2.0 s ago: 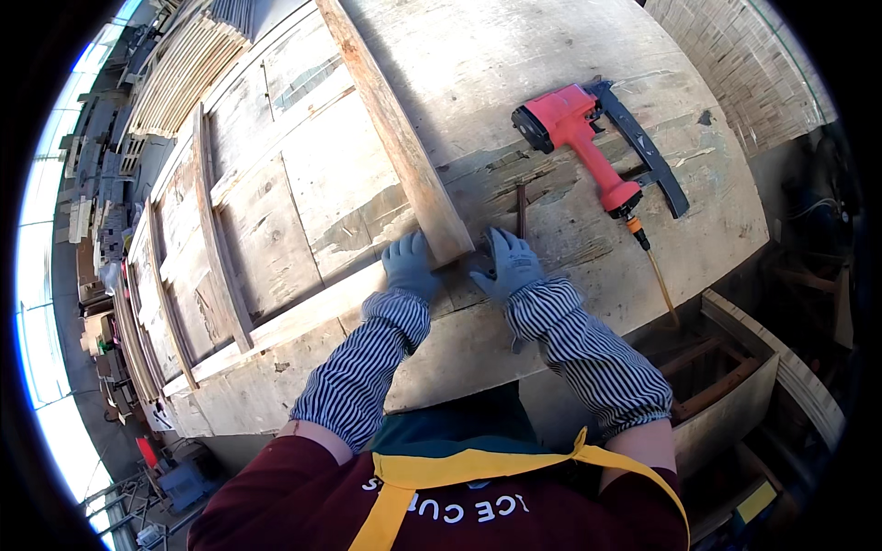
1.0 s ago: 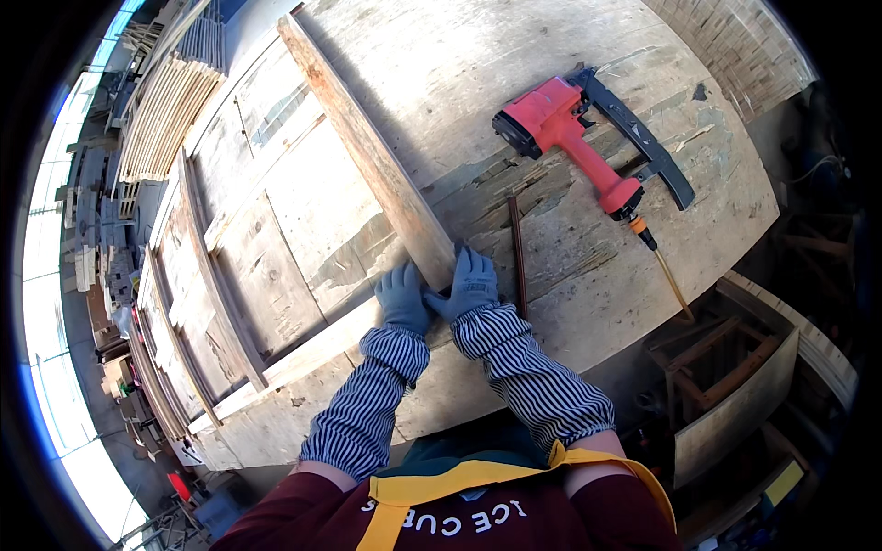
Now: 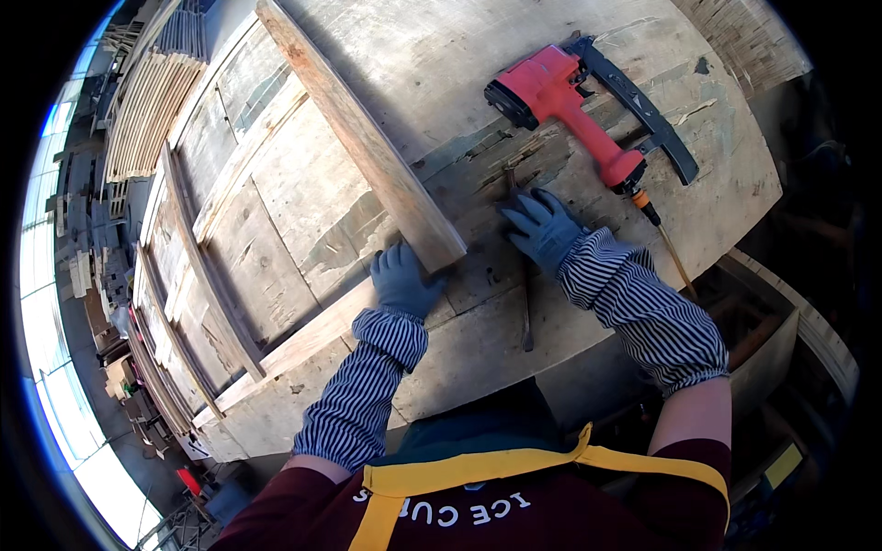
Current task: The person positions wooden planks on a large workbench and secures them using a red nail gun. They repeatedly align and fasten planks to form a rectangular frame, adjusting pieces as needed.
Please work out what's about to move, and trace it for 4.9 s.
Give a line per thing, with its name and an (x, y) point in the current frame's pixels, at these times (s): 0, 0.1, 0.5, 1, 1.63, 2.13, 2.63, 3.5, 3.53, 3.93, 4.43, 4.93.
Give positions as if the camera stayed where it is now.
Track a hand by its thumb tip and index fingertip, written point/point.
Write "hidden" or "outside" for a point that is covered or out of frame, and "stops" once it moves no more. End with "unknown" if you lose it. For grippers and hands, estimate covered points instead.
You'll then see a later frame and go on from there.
metal pry bar: (525, 264) (536, 265) (525, 312) (486, 258) (484, 258) (500, 243) (497, 249) (504, 334) (504, 334) (497, 320) (507, 330) (504, 322)
right hand: (522, 248)/(512, 236) (521, 244)/(517, 237) (572, 312)/(566, 294) (508, 320)/(508, 283) (502, 315)/(503, 279) (504, 314)/(508, 279) (499, 318)/(503, 284) (523, 379)/(524, 355) (523, 379)/(524, 355) (521, 376)/(523, 354) (524, 371)/(529, 343) (525, 371)/(528, 344)

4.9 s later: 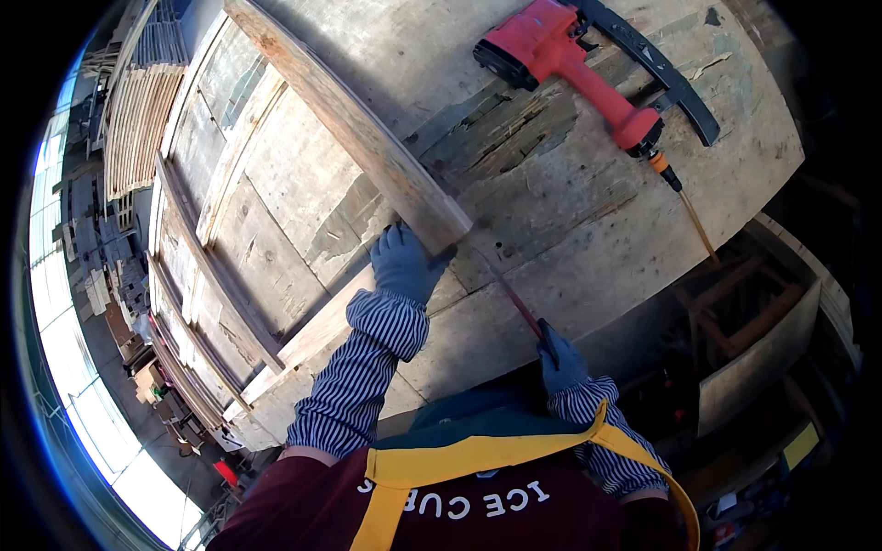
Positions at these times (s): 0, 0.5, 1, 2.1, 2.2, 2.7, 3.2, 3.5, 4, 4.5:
red nail gun: (583, 69) (583, 69) (583, 69) (583, 69) (583, 69) (583, 69) (615, 87) (567, 234) (534, 268) (520, 278)
metal pry bar: (517, 300) (516, 293) (525, 299) (555, 224) (552, 202) (511, 169) stops
left hand: (450, 253)/(401, 219) (449, 253)/(399, 217) (446, 251)/(398, 219) (453, 252)/(406, 221) (454, 253)/(408, 221) (465, 251)/(424, 218) (469, 249)/(429, 220) (471, 246)/(432, 218) (462, 248)/(425, 219) (459, 255)/(423, 221)
right hand: (542, 348)/(544, 320) (542, 341)/(545, 311) (547, 340)/(551, 310) (570, 293)/(583, 256) (570, 276)/(584, 239) (591, 201)/(617, 152) (621, 121)/(626, 79) (596, 294)/(580, 261) (541, 323)/(532, 293) (527, 337)/(513, 311)

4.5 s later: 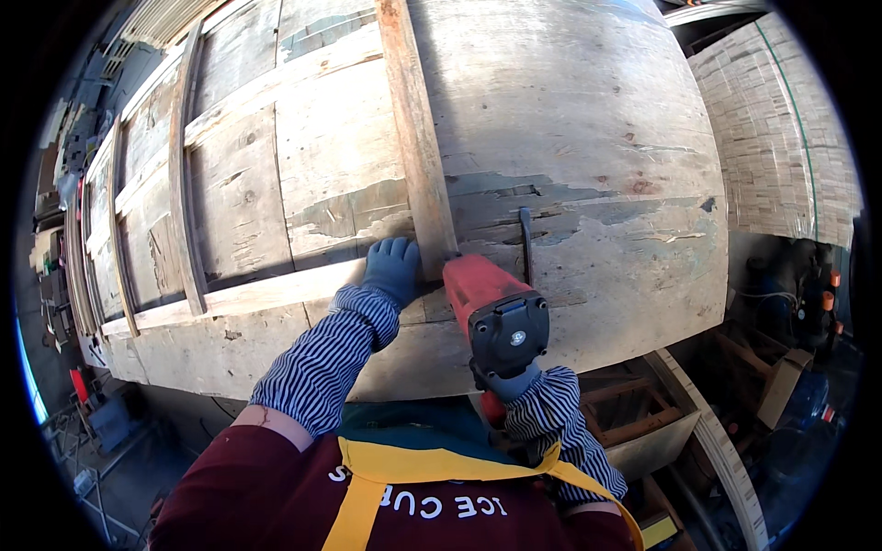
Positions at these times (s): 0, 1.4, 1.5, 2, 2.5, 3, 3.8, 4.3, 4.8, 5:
red nail gun: (492, 328) (501, 332) (505, 333) (586, 343) (602, 258) (487, 380) (176, 403) (148, 381) (129, 378) (129, 371)
left hand: (431, 287)/(415, 245) (426, 270)/(425, 244) (430, 272)/(424, 243) (433, 280)/(404, 231) (355, 410)/(328, 386) (313, 438)/(294, 427) (188, 452)/(183, 451) (247, 466)/(255, 467) (136, 423)/(137, 422) (129, 400)/(130, 395)
right hand: (474, 373)/(468, 350) (489, 380)/(490, 342) (491, 378)/(494, 343) (569, 356)/(581, 329) (596, 282)/(628, 249) (434, 327)/(452, 275) (185, 399)/(176, 367) (161, 387)/(153, 361) (146, 392)/(139, 368) (145, 385)/(139, 362)

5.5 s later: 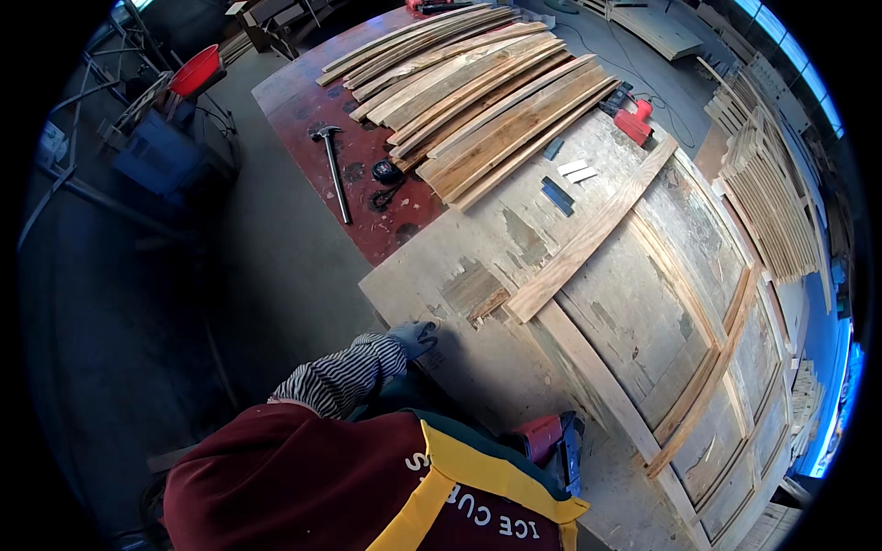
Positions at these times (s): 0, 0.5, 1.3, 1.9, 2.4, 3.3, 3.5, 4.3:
red nail gun: (551, 442) (512, 417) (531, 422) (513, 396) stops
pale wooden plank: (604, 225) (604, 225) (592, 240) (586, 242) (580, 248) (595, 244) stops
left hand: (434, 343)/(430, 326) (478, 323)/(497, 282) (499, 316)/(532, 275) (495, 316)/(521, 274) (499, 316)/(519, 284) (501, 318)/(525, 296) (505, 320)/(527, 295) (485, 330)/(500, 311)
right hand: (523, 456)/(556, 430) (487, 440)/(529, 430) (496, 439)/(541, 437) (529, 330)/(557, 310) (522, 342)/(550, 319) (525, 356)/(554, 330) stops

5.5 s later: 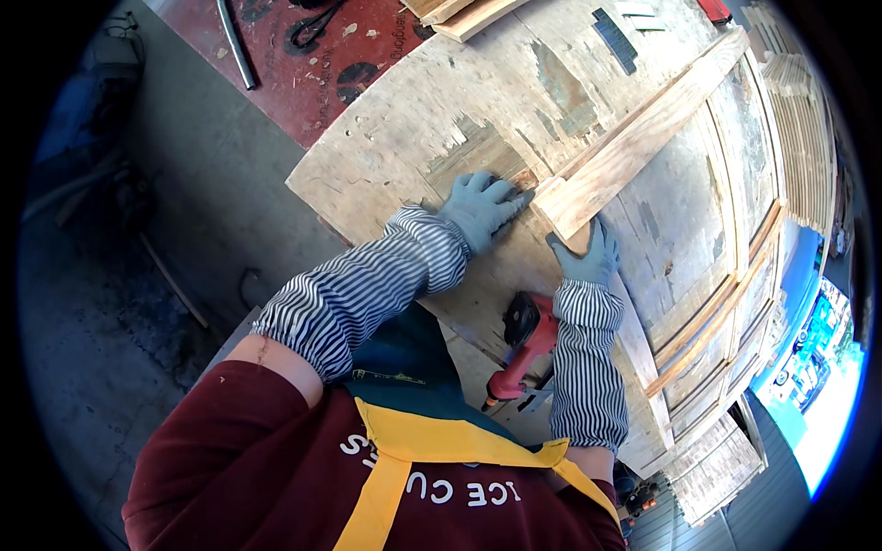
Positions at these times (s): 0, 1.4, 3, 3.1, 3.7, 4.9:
pale wooden plank: (655, 127) (650, 127) (644, 118) (644, 118) (674, 104) (674, 108)
long pale wooden rail: (656, 397) (658, 394) (682, 400) (681, 401) (692, 406) (695, 407)
left hand: (504, 224)/(528, 193) (508, 225)/(526, 193) (583, 190)/(557, 147) (586, 197)/(558, 146) (580, 196)/(552, 147) (567, 211)/(547, 158)
right hand: (547, 241)/(592, 216) (543, 238)/(587, 217) (532, 233)/(572, 209) (533, 232)/(572, 209) (529, 236)/(569, 214) (533, 231)/(571, 211)

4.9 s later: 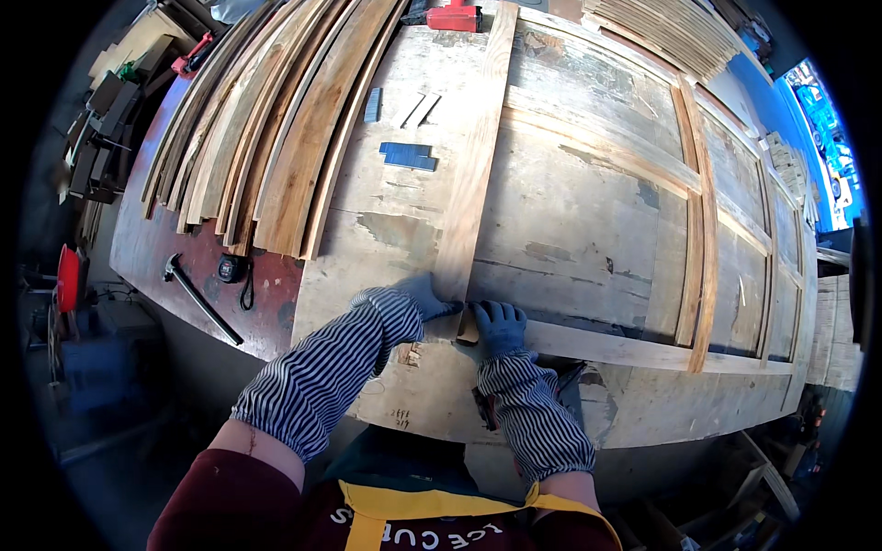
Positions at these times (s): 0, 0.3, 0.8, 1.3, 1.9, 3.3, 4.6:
long pale wooden rail: (710, 362) (699, 367) (693, 368) (693, 367) (692, 370) stops
left hand: (460, 311)/(432, 282) (453, 301)/(438, 284) (454, 298)/(435, 289) (455, 300)/(435, 290) (455, 300)/(437, 288) (326, 294)/(311, 285) (491, 252)/(473, 211)
right hand: (460, 338)/(475, 304) (463, 340)/(480, 299) (465, 340)/(481, 299) (463, 342)/(481, 300) (467, 340)/(483, 300) (470, 321)/(488, 299) (458, 329)/(485, 301)

